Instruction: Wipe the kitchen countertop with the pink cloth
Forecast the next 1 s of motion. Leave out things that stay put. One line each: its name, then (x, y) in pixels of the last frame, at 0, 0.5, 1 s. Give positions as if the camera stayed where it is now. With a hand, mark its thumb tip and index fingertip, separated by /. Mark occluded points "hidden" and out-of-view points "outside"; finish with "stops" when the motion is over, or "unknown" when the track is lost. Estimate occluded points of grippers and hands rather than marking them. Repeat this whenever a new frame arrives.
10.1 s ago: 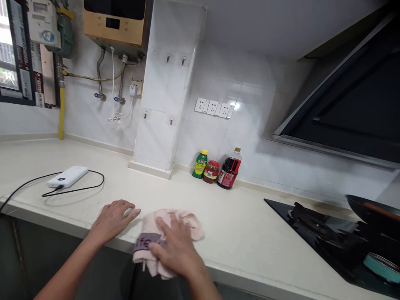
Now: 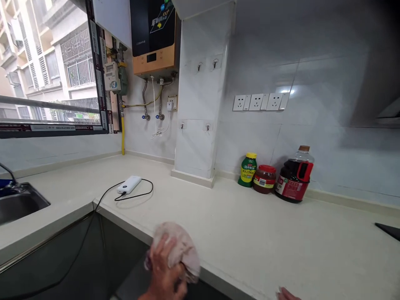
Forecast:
pink cloth: (175, 250) (250, 281) (220, 273)
left hand: (183, 274)/(184, 273) outside/(278, 299) (177, 220)/(177, 221)

